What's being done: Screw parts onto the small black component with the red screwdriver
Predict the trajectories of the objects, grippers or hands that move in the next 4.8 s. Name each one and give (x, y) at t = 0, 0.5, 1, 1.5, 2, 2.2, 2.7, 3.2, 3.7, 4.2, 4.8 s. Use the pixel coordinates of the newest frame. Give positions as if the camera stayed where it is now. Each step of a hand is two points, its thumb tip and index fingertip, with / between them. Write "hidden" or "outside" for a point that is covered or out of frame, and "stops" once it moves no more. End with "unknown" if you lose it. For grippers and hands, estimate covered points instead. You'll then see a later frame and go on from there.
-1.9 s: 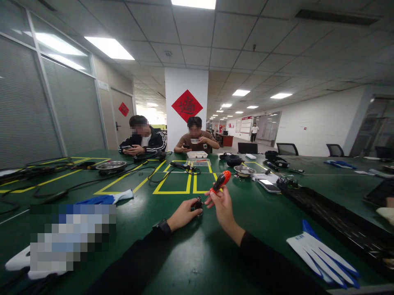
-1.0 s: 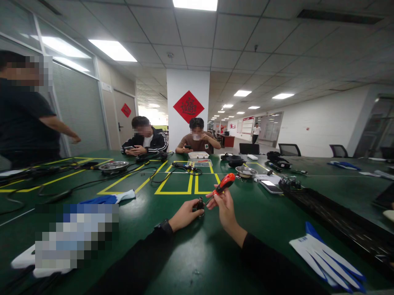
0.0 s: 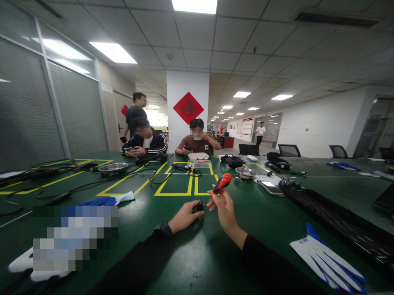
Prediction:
red and black screwdriver: (220, 185) (227, 192) (222, 189) (222, 190) (222, 191) (221, 190) (222, 191) (222, 193) (222, 194) (222, 189) (224, 190)
right hand: (215, 195)/(215, 188) (216, 194)/(218, 187) (214, 196)/(218, 184) (213, 196)/(217, 185) (216, 197)/(219, 183) (215, 196)/(219, 182) (216, 197)/(219, 184) (213, 196)/(215, 187) (215, 197)/(218, 184) stops

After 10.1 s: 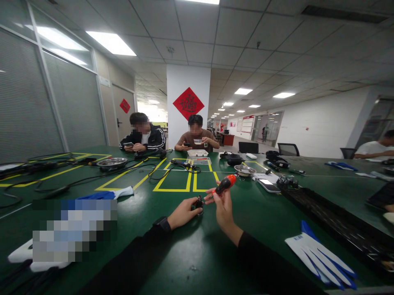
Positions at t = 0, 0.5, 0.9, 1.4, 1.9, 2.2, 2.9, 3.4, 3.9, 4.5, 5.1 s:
right hand: (216, 193)/(219, 182) (215, 194)/(218, 184) (215, 193)/(217, 182) (208, 196)/(212, 189) (208, 196)/(211, 189) (209, 197)/(212, 189) (210, 196)/(210, 189) (210, 195)/(210, 188) (211, 196)/(211, 186) (211, 194)/(212, 187) (214, 194)/(215, 184)

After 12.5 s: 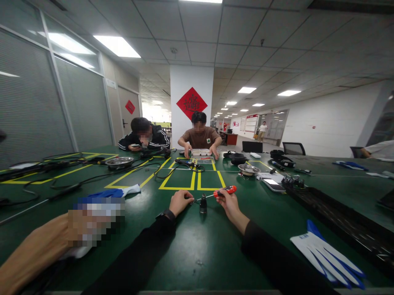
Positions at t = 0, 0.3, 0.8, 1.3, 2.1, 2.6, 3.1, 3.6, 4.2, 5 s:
red and black screwdriver: (222, 192) (224, 192) (225, 191) (225, 191) (219, 198) (213, 204) (213, 204) (213, 204) (213, 204) (217, 208)
left hand: (193, 199)/(192, 199) (194, 199)/(193, 199) (194, 201)/(193, 202) (196, 199)/(195, 201) (192, 188)/(192, 195) (204, 197)/(202, 206) (204, 202)/(202, 191) (205, 210)/(210, 204) (205, 210)/(212, 200) (206, 205)/(212, 199)

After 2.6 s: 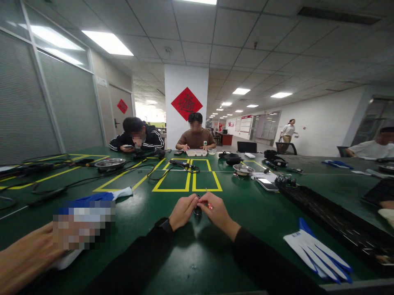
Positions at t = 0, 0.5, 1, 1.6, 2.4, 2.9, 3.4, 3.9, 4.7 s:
red and black screwdriver: (209, 206) (209, 206) (209, 206) (209, 206) (212, 209) (210, 210) (209, 212) (208, 210) (228, 188)
left hand: (198, 198)/(197, 208) (199, 204)/(197, 192) (200, 212)/(205, 205) (200, 212)/(207, 201) (201, 206)/(207, 200) (199, 207)/(207, 201) (200, 207)/(208, 200) (201, 207)/(207, 201) (202, 209)/(204, 199)
right hand: (200, 204)/(198, 204) (204, 203)/(204, 203) (202, 209)/(203, 208) (202, 209)/(202, 209) (215, 205)/(207, 205) (212, 207)/(207, 207) (211, 207)/(206, 207) (210, 205)/(206, 205) (221, 192)/(219, 189)

